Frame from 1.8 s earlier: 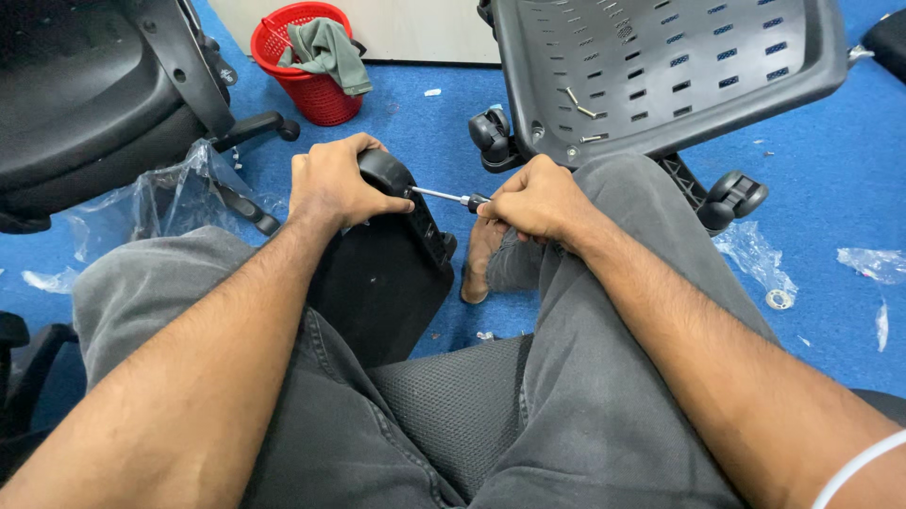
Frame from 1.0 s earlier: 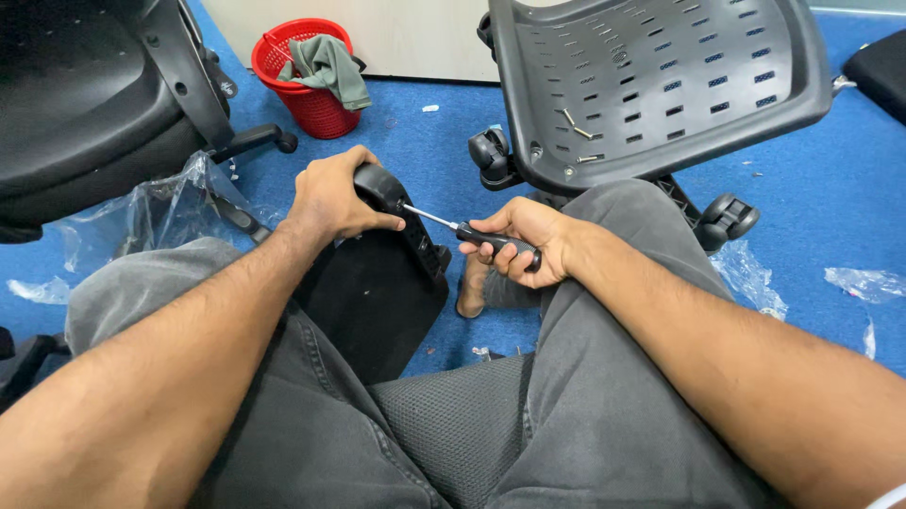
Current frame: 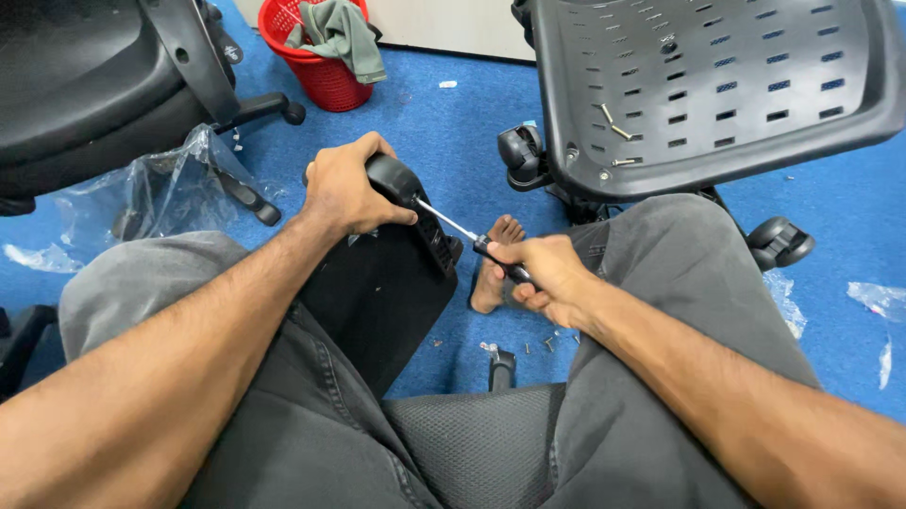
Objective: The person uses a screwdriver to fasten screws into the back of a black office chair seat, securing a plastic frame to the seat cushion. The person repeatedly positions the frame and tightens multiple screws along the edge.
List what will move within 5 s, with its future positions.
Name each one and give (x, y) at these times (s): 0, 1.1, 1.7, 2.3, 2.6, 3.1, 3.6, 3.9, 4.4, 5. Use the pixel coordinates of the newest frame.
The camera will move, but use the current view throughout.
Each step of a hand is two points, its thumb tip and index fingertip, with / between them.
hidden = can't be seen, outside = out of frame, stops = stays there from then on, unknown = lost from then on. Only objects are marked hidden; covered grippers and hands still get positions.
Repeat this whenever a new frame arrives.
black-handled screwdriver: (484, 246) (483, 254) (489, 243) (493, 258) (492, 239) (497, 236) (497, 240) (494, 234) (499, 232) (502, 229)
left hand: (413, 219)/(387, 168) (415, 220)/(391, 171) (420, 225)/(398, 170) (423, 227)/(405, 175) (421, 217)/(403, 169) (419, 231)/(400, 175) (421, 227)/(403, 174) stops
right hand: (497, 247)/(489, 261) (493, 244)/(490, 278) (496, 256)/(506, 265) (495, 280)/(520, 299) (491, 255)/(524, 274) (505, 252)/(518, 254) (504, 253)/(518, 252) (502, 252)/(519, 253) (505, 251)/(520, 247) (510, 249)/(518, 241)

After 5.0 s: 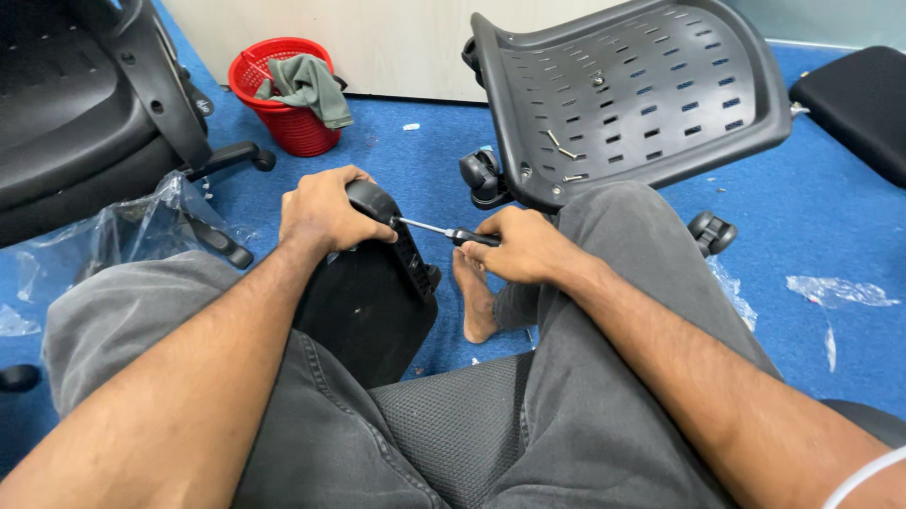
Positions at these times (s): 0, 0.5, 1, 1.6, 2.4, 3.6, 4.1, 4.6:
right hand: (469, 251)/(477, 246) (475, 245)/(482, 230) (470, 243)/(479, 233) (460, 246)/(464, 262) (466, 257)/(464, 250) (469, 253)/(470, 240) (458, 251)/(469, 230) (463, 243)/(461, 226)

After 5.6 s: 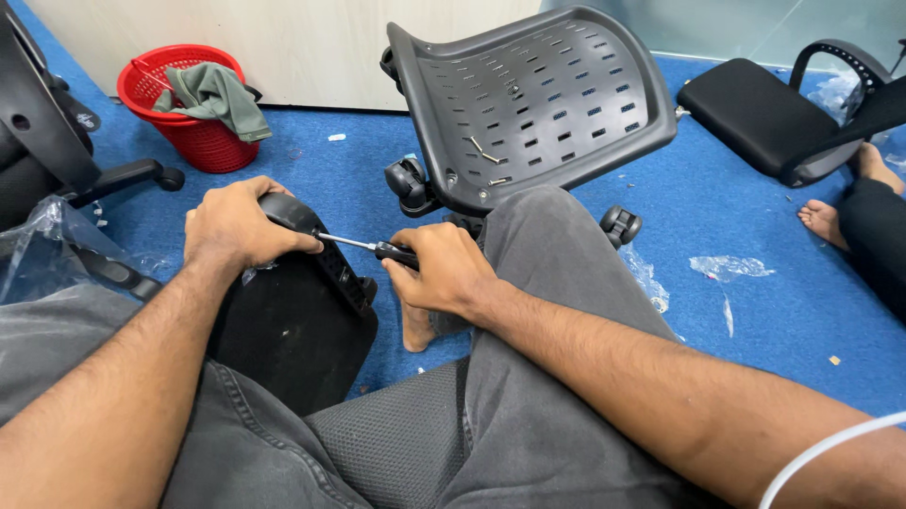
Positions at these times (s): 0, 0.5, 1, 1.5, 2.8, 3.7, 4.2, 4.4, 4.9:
black-handled screwdriver: (385, 250) (384, 251) (394, 256) (395, 253) (389, 251) (372, 253) (382, 250) (369, 247) (369, 273)
black chair seat with armrest frame: (293, 320) (294, 325) (296, 318) (295, 322) (242, 288) stops
left hand: (314, 251)/(283, 208) (315, 252)/(283, 210) (320, 251)/(290, 208) (321, 255)/(291, 213) (331, 222)/(353, 222) (357, 227)/(369, 225) (385, 231)/(398, 243) (388, 234)/(392, 255) (368, 247)/(369, 268)
right hand: (388, 267)/(393, 246) (398, 267)/(402, 250) (409, 280)/(421, 285) (415, 268)/(425, 260) (399, 268)/(409, 257) (376, 248)/(381, 271) (394, 269)/(409, 261) (390, 273)/(408, 261) (365, 263)/(364, 269)

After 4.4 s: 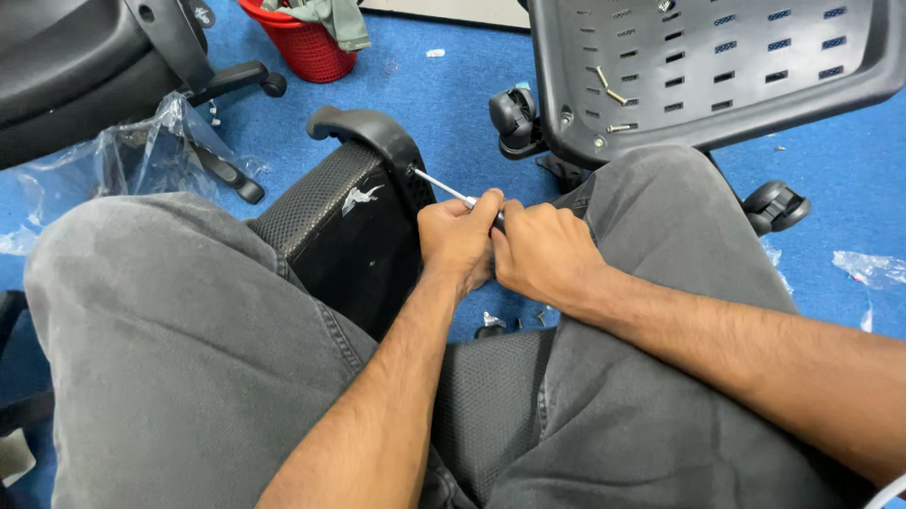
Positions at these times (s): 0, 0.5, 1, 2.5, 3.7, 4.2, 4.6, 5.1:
black-handled screwdriver: (474, 204) (470, 232) (480, 215) (458, 206) (461, 220) (458, 205) (462, 211) (465, 214)
left hand: (496, 190)/(498, 214) (471, 202)/(469, 225) (460, 188)/(479, 194) (421, 177)/(449, 180) (411, 172)/(430, 187) (408, 167)/(431, 181) (416, 175)/(436, 183) (410, 167)/(433, 186)
right hand: (495, 236)/(516, 225) (468, 221)/(466, 227) (494, 235)/(506, 224) (473, 229)/(489, 232) (472, 207)/(473, 228) (474, 202)/(478, 228) (474, 208)/(494, 230) (479, 207)/(481, 230)

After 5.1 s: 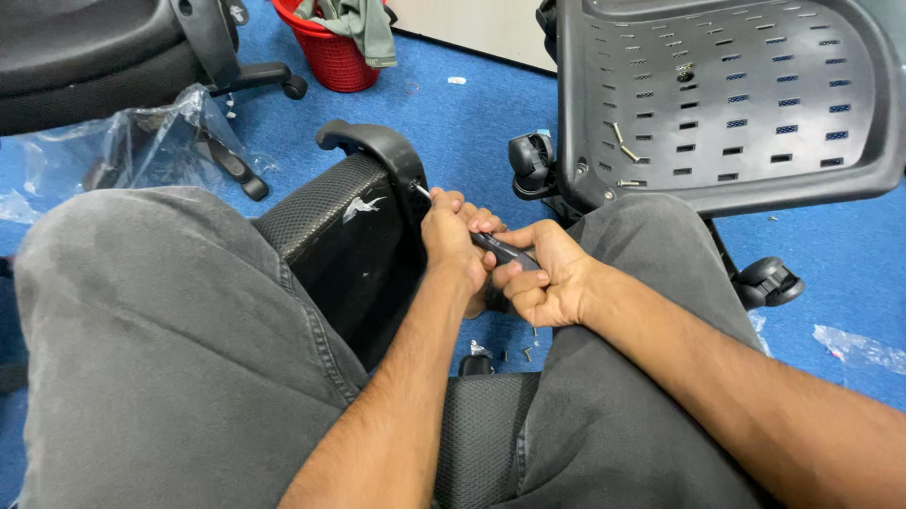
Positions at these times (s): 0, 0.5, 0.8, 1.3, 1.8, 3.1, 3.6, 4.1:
black-handled screwdriver: (484, 240) (479, 238) (479, 240) (475, 237) (474, 231) (539, 226) (533, 208) (522, 232)
black chair seat with armrest frame: (351, 245) (351, 245) (351, 245) (351, 245) (351, 245) (408, 279) (382, 289) (390, 294)
left hand: (434, 185)/(455, 208) (435, 175)/(451, 201) (433, 184)/(437, 212) (442, 175)/(438, 205) (433, 178)/(428, 210) (444, 222)/(349, 182) (400, 238)/(345, 179) (398, 247)/(362, 203)
right hand: (499, 236)/(500, 260) (492, 239)/(494, 264) (489, 229)/(488, 259) (491, 230)/(490, 255) (492, 238)/(505, 255) (547, 223)/(557, 255) (529, 208)/(545, 240) (491, 218)/(518, 247)

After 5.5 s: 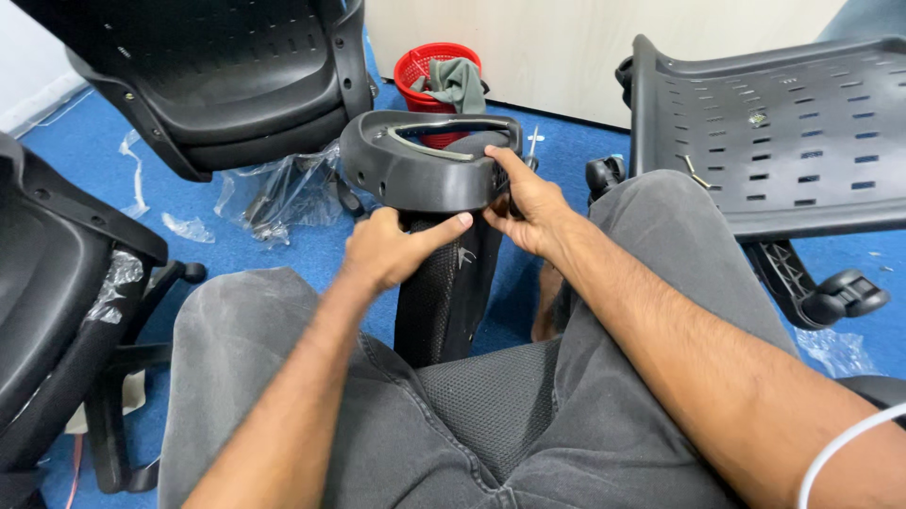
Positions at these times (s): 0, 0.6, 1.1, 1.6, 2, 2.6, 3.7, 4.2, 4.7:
black-handled screwdriver: (529, 167) (530, 178) (524, 209) (552, 198) (539, 185) (514, 157) (497, 115) (475, 129) (469, 130)
black chair seat with armrest frame: (443, 254) (432, 236) (419, 245) (466, 176) (452, 226) (471, 233) (466, 249) stops
left hand: (469, 212)/(408, 221) (496, 172)/(474, 158) (442, 174)/(439, 172) (477, 191)/(422, 138) (458, 266)/(400, 213) (453, 334)/(405, 256) (455, 210)/(441, 207) (455, 282)/(393, 233) (451, 274)/(405, 235)
right hand: (491, 145)/(493, 170) (491, 194)/(490, 201) (493, 216)/(488, 236) (526, 209)/(522, 229) (509, 198)/(512, 221) (465, 213)/(502, 199) (496, 151)/(493, 111) (477, 155)/(479, 129) (477, 158)/(472, 119)

